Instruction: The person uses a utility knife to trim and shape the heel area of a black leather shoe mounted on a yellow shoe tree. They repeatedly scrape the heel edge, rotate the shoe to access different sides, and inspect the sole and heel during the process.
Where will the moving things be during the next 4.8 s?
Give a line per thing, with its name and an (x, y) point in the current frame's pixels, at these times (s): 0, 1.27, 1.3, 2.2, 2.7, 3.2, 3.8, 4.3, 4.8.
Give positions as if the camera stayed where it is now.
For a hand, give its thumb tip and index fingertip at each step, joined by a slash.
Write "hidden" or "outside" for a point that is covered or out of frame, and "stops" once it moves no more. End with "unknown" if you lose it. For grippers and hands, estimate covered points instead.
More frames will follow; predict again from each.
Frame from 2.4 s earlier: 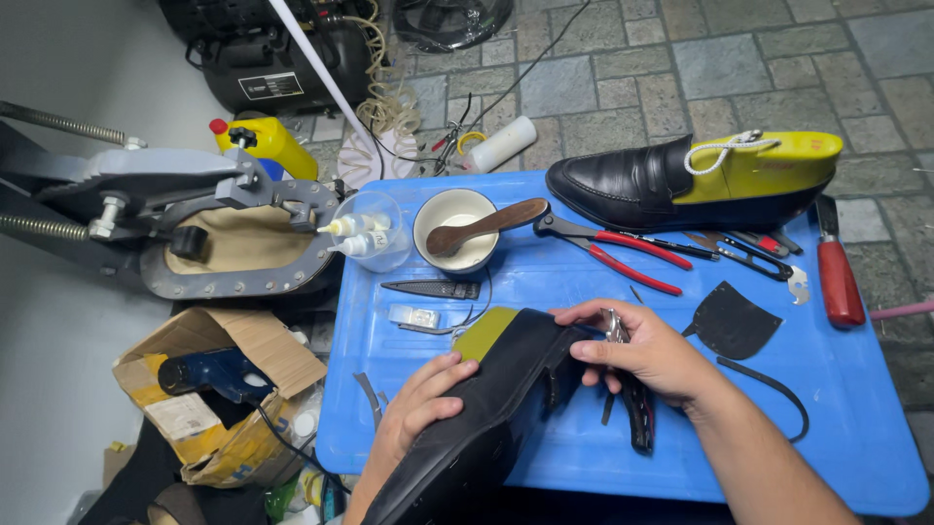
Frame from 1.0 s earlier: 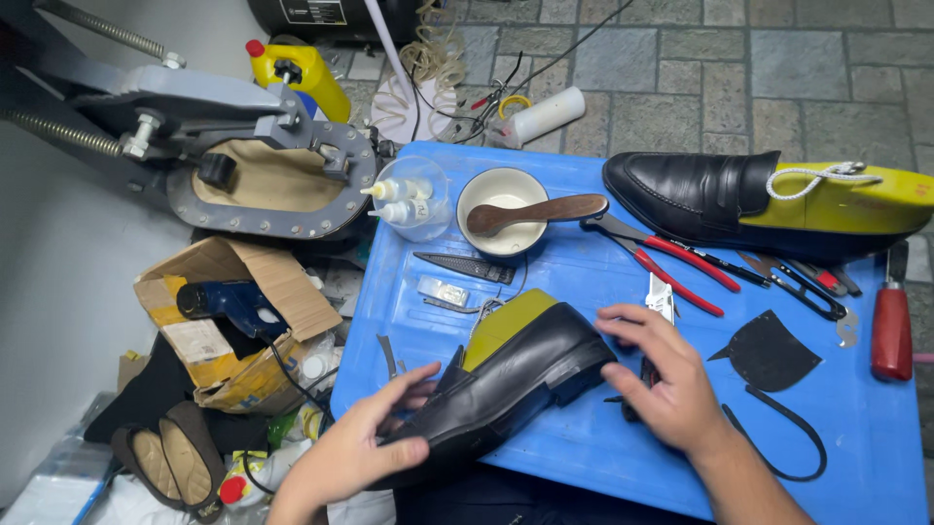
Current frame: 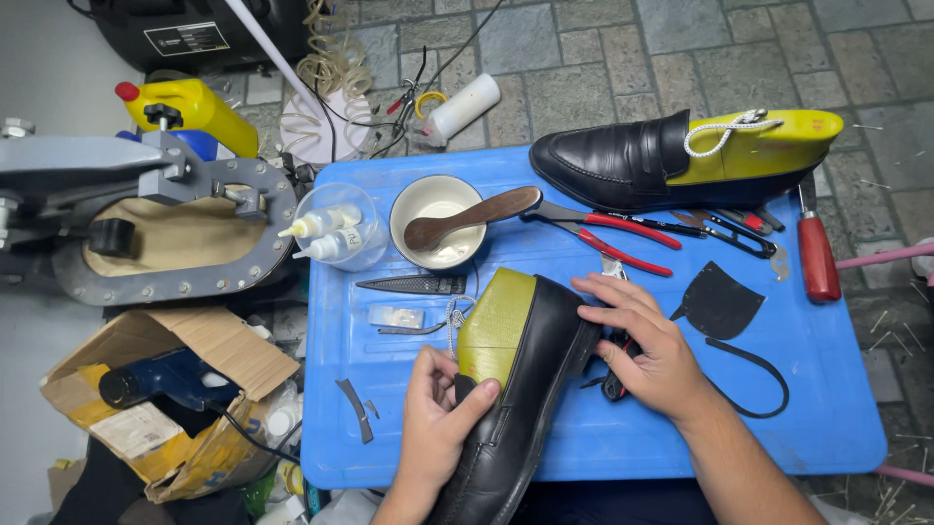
black loafer on yellow last: (514, 386) (577, 419) (575, 419) (531, 421) (528, 417) (528, 416) (529, 419) (537, 427) (545, 427)
black and red utility knife: (616, 338) (654, 379) (654, 379) (615, 406) (603, 394) (604, 390) stops
left hand: (491, 383)/(462, 364) (535, 389)/(515, 307) (529, 385)/(516, 301) (469, 358)/(485, 328) (485, 360)/(500, 306) (498, 369)/(506, 304) (530, 393)/(510, 301) (580, 422)/(532, 294) (585, 414)/(535, 295)
right hand: (592, 351)/(578, 309) (614, 348)/(605, 313) (613, 348)/(605, 312) (609, 422)/(596, 368) (593, 415)/(583, 360) stops

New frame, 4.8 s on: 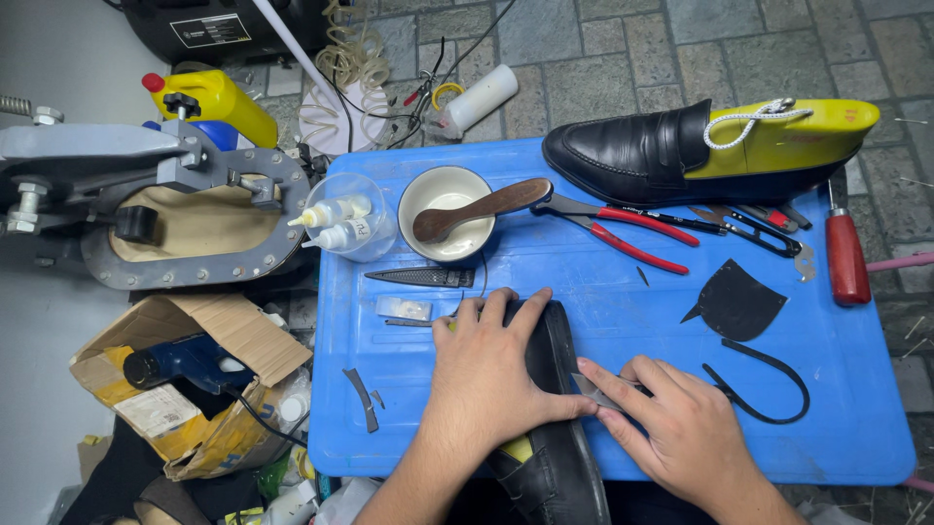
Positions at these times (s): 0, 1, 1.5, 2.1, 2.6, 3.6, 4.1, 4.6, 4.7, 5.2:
black loafer on yellow last: (546, 429) (546, 426) (545, 421) (546, 419) stops
black and red utility knife: (598, 392) (596, 392) (595, 391) (595, 389) (594, 386) (598, 382) (598, 379) stops
left hand: (588, 416)/(540, 291) (592, 414)/(548, 294) (595, 411)/(549, 294) (596, 406)/(547, 293) (594, 406)/(545, 293) (596, 393)/(547, 293) (595, 389)/(550, 293) (594, 385)/(550, 295) stops
right hand: (598, 415)/(582, 360) (600, 413)/(579, 357) (601, 413)/(577, 356) (600, 409)/(578, 357) (599, 406)/(578, 354) (600, 395)/(580, 352) (601, 394)/(579, 349) stops

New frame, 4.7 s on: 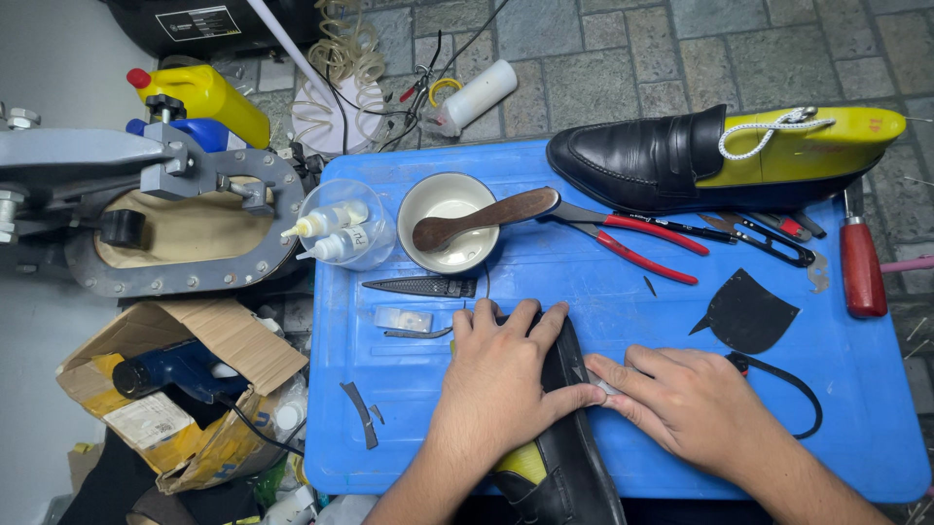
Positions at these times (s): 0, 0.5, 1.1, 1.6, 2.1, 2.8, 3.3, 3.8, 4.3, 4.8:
black loafer on yellow last: (555, 426) (551, 430) (550, 429) (551, 427) (551, 426) (528, 439) (518, 440) (517, 439) (519, 434) (548, 430)
black and red utility knife: (607, 388) (604, 385) (602, 386) (604, 383) (603, 380) (590, 382) (580, 388) (606, 393) (592, 385) (615, 380)
left hand: (604, 400)/(557, 305) (600, 400)/(554, 305) (603, 405)/(554, 305) (600, 400)/(556, 308) (598, 397)/(554, 309) (554, 406)/(556, 320) (534, 370)/(528, 358) (530, 372)/(525, 360) (502, 360)/(478, 318) (547, 363)/(502, 321)
right hand: (611, 404)/(589, 356) (609, 402)/(583, 357) (612, 405)/(579, 355) (611, 400)/(579, 353) (609, 399)/(579, 351) (592, 402)/(561, 353) (580, 412)/(553, 361) (602, 417)/(596, 372) (590, 408)/(577, 357) (608, 400)/(593, 346)

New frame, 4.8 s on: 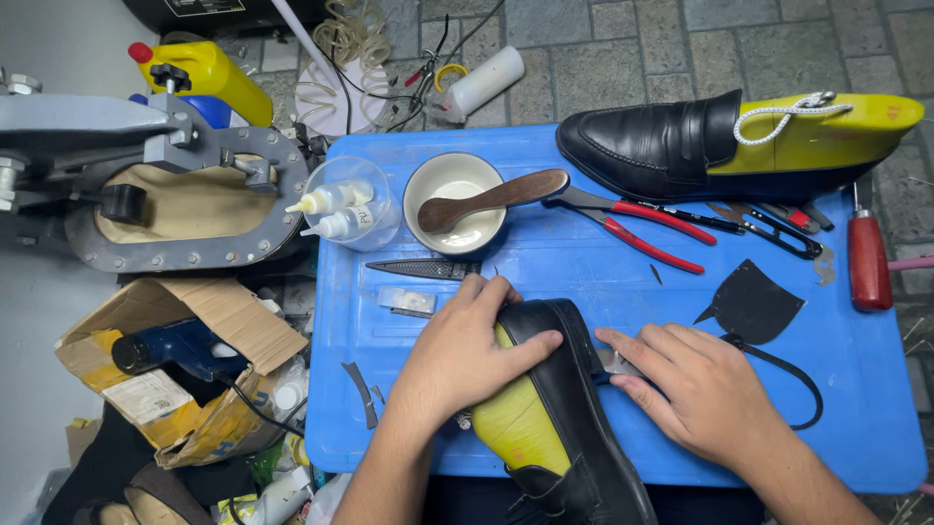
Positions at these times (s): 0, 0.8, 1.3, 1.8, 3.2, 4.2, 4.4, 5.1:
black and red utility knife: (623, 365) (662, 350) (664, 343) (665, 341) (669, 361) (688, 356) stops
left hand: (557, 344)/(511, 303) (571, 387)/(523, 308) (569, 388)/(527, 310) (568, 388)/(524, 307) (576, 392)/(564, 322) (574, 381)/(574, 371) (571, 379)/(568, 367) (573, 384)/(573, 374)

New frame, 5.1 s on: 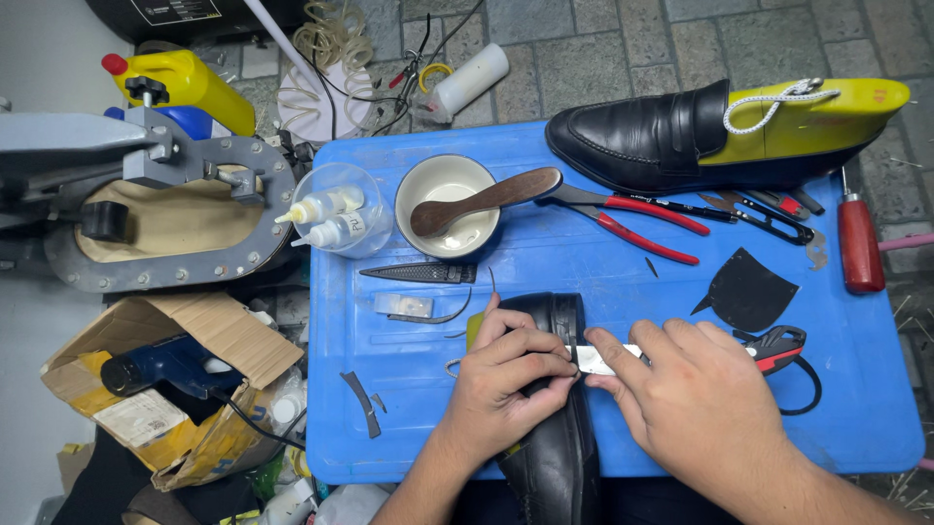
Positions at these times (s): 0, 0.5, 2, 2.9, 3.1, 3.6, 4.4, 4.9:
black loafer on yellow last: (549, 429) (552, 427) (548, 415) (625, 423) (612, 417) (607, 413) (585, 414) (563, 419)
black and red utility knife: (686, 354) (688, 363) (702, 355) (672, 351) (673, 356) (667, 357) (652, 359) (665, 398)
small black heel trimming: (572, 357) (574, 356) (489, 341) (474, 351) stops
left hand: (571, 385)/(570, 375) (571, 386)/(570, 374) (481, 339)/(476, 346) (596, 427)/(520, 336) (584, 410)/(522, 319) (595, 432)/(529, 304) (549, 420)/(520, 306) (503, 382)/(524, 285)
right hand: (599, 388)/(594, 327) (594, 382)/(594, 327) (662, 347)/(660, 329) (668, 351)/(622, 294) (675, 357)/(643, 326) (664, 361)/(644, 334) (633, 329)/(614, 310) (649, 372)/(654, 349)

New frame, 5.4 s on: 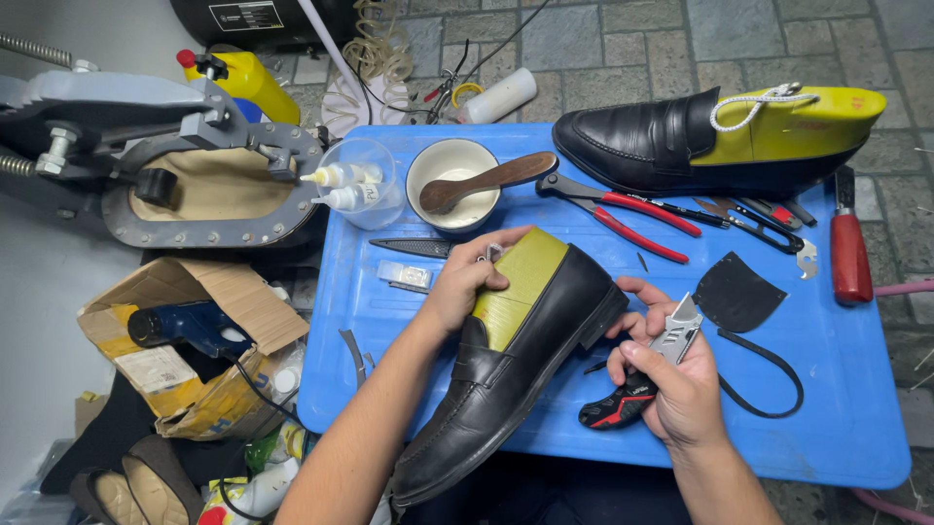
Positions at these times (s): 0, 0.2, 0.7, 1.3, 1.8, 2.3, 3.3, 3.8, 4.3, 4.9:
black loafer on yellow last: (511, 357) (501, 347) (497, 340) (483, 329) (480, 345) (703, 422) outside outside stops
black loafer on yellow last: (715, 143) (715, 143) (715, 143) (715, 143) (715, 143) (715, 143) (715, 143) (715, 143) (702, 134) (846, 144)
black and red utility knife: (642, 376) (642, 380) (648, 380) (639, 359) hidden hidden (629, 342) stops
left hand: (495, 275)/(529, 231) (482, 264)/(511, 247) (427, 347)/(451, 323) (421, 404)/(393, 361) (326, 323)/(346, 301) (624, 346)/(601, 226) (747, 350)/(752, 322) (568, 284)/(570, 273) (574, 266)/(573, 258) (593, 279)/(594, 255)
right hand: (629, 346)/(650, 328) (624, 350)/(647, 338) (646, 352)/(655, 340) (683, 360)/(718, 379) (556, 390)/(587, 289) (823, 473)/(748, 379) outside unknown

